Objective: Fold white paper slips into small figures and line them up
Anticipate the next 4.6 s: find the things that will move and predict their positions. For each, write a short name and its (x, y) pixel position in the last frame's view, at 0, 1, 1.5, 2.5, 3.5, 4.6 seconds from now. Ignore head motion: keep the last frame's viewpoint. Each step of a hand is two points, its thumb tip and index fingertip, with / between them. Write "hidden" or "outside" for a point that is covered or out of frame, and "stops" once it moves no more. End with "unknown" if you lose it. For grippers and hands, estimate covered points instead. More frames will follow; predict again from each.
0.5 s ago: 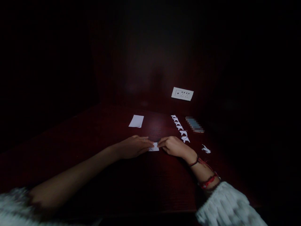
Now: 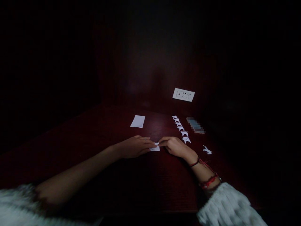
right hand: (166, 146)/(155, 147) (160, 143)/(157, 140) (158, 144)/(157, 141) (159, 145)/(159, 145) (159, 150)/(156, 149) (161, 150)/(156, 150)

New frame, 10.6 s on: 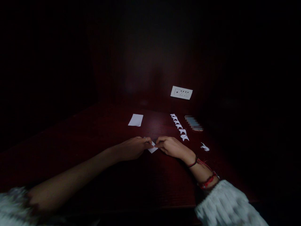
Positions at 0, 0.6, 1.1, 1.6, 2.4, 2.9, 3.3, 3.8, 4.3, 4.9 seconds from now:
right hand: (160, 148)/(154, 148) (161, 148)/(153, 148) (163, 143)/(157, 142) (156, 146)/(157, 144) (158, 146)/(154, 142) (158, 147)/(155, 145) (161, 147)/(156, 147) (161, 148)/(155, 149) (161, 148)/(154, 148) (160, 149)/(157, 149)

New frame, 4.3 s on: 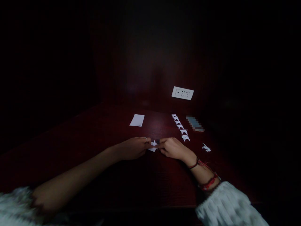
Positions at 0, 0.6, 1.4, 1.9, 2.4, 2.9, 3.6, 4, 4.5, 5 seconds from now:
right hand: (162, 149)/(155, 149) (161, 150)/(158, 150) (160, 147)/(156, 144) (161, 147)/(156, 142) (157, 151)/(153, 148) (158, 149)/(155, 150) (159, 147)/(159, 148) (159, 147)/(159, 149) (160, 147)/(160, 148) (163, 144)/(158, 144)

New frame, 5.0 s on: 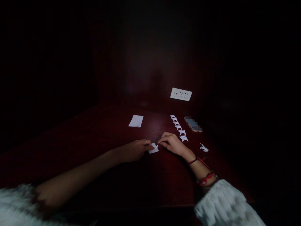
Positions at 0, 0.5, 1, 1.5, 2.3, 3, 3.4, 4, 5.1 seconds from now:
left hand: (144, 150)/(157, 151) (144, 150)/(157, 150) (143, 150)/(156, 150) (145, 149)/(156, 150) (145, 151)/(156, 147) (148, 155)/(156, 147) (145, 154)/(156, 148) stops
right hand: (162, 144)/(157, 144) (163, 148)/(154, 150) (165, 147)/(154, 149) (163, 148)/(153, 148) (158, 148)/(157, 147) (159, 147)/(157, 148) (159, 147)/(156, 143) (159, 149)/(156, 148) (161, 149)/(156, 151)

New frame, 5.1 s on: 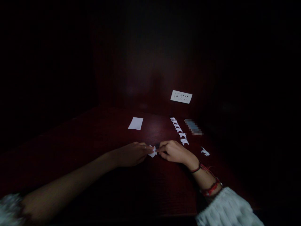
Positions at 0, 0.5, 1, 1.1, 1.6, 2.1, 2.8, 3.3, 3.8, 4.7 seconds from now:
left hand: (145, 156)/(157, 151) (146, 156)/(157, 151) (148, 153)/(153, 150) (148, 153)/(152, 150) (148, 147)/(152, 147) (150, 152)/(155, 147) (147, 160)/(155, 157) (148, 158)/(154, 156) (147, 160)/(154, 154) (145, 156)/(153, 154)
right hand: (162, 154)/(156, 155) (162, 154)/(159, 156) (159, 157)/(154, 154) (159, 158)/(154, 156) (158, 155)/(152, 148) (159, 150)/(157, 143) (165, 155)/(157, 156) (168, 154)/(159, 158) (166, 156)/(155, 158) (165, 152)/(154, 152)

